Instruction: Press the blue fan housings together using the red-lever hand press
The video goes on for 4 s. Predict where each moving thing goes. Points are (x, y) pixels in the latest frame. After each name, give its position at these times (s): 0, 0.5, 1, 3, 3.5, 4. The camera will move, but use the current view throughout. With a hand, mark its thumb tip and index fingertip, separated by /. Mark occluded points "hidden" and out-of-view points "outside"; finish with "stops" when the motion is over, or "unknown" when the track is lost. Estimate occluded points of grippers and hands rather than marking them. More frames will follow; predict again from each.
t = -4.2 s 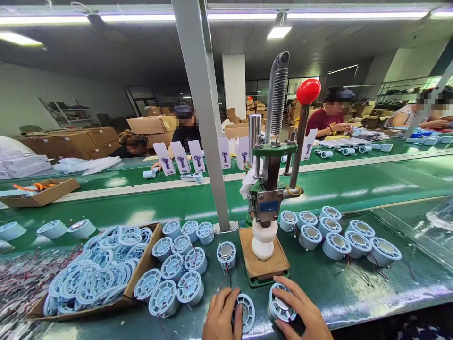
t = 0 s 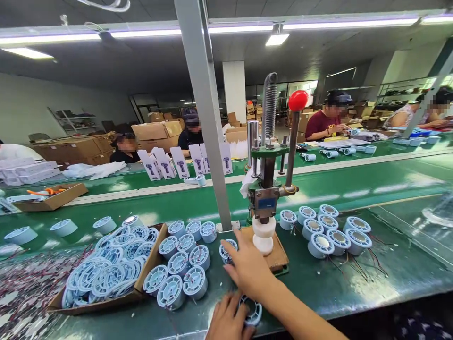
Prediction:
press lever with red knob: (293, 142) (293, 142) (293, 142) (293, 136) (336, 175) (290, 146)
blue fan housing: (228, 250) (280, 310) (270, 296) hidden hidden (259, 234)
blue spoked ring cover: hidden (239, 303) (241, 286) hidden hidden hidden
right hand: (236, 265)/(226, 247) (287, 322)/(272, 294) (276, 314)/(271, 281) (300, 70)/(283, 83) (341, 178)/(316, 162) (273, 231)/(284, 211)

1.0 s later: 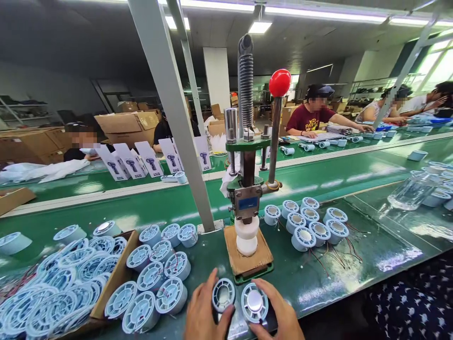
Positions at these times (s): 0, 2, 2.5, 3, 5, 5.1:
press lever with red knob: (276, 130) (275, 129) (325, 175) (273, 140) stops
blue fan housing: (254, 302) hidden hidden (242, 238) hidden hidden
right hand: (261, 320)/(255, 286) (283, 44)/(262, 62) (333, 180)/(302, 159) (257, 233)/(268, 211) unknown

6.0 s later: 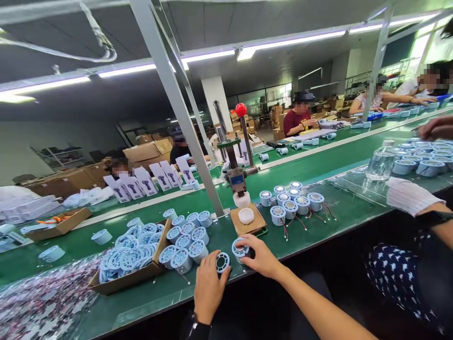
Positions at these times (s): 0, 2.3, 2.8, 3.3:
press lever with red knob: (246, 137) (242, 142) (245, 145) (247, 148)
blue fan housing: (241, 248) (229, 211) (236, 213) (236, 213)
blue fan housing: hidden (180, 199) (180, 199) (185, 210)
left hand: (224, 265)/(222, 252) (235, 216)/(232, 206) (220, 214)/(210, 204) (192, 191)/(188, 188)
right hand: (243, 261)/(234, 246) (234, 118)/(231, 103) unknown

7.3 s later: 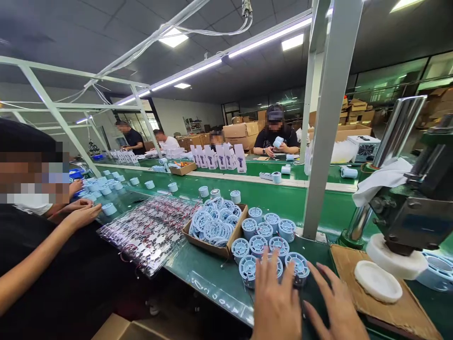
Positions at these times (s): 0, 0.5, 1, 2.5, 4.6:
blue fan housing: (297, 268) (307, 285) (310, 305) (317, 321) hidden
blue fan housing: (273, 269) (280, 285) (287, 272) (297, 277) hidden
blue fan housing: (250, 270) (254, 280) hidden hidden hidden
left hand: (290, 287)/(295, 262) (277, 298)/(282, 279) (296, 304)/(291, 268) (328, 339)/(317, 287) (277, 302)/(274, 270)
right hand: (310, 296)/(307, 268) (304, 302)/(292, 278) (305, 305)/(291, 269) (315, 324)/(308, 277) (293, 269)/(284, 257)

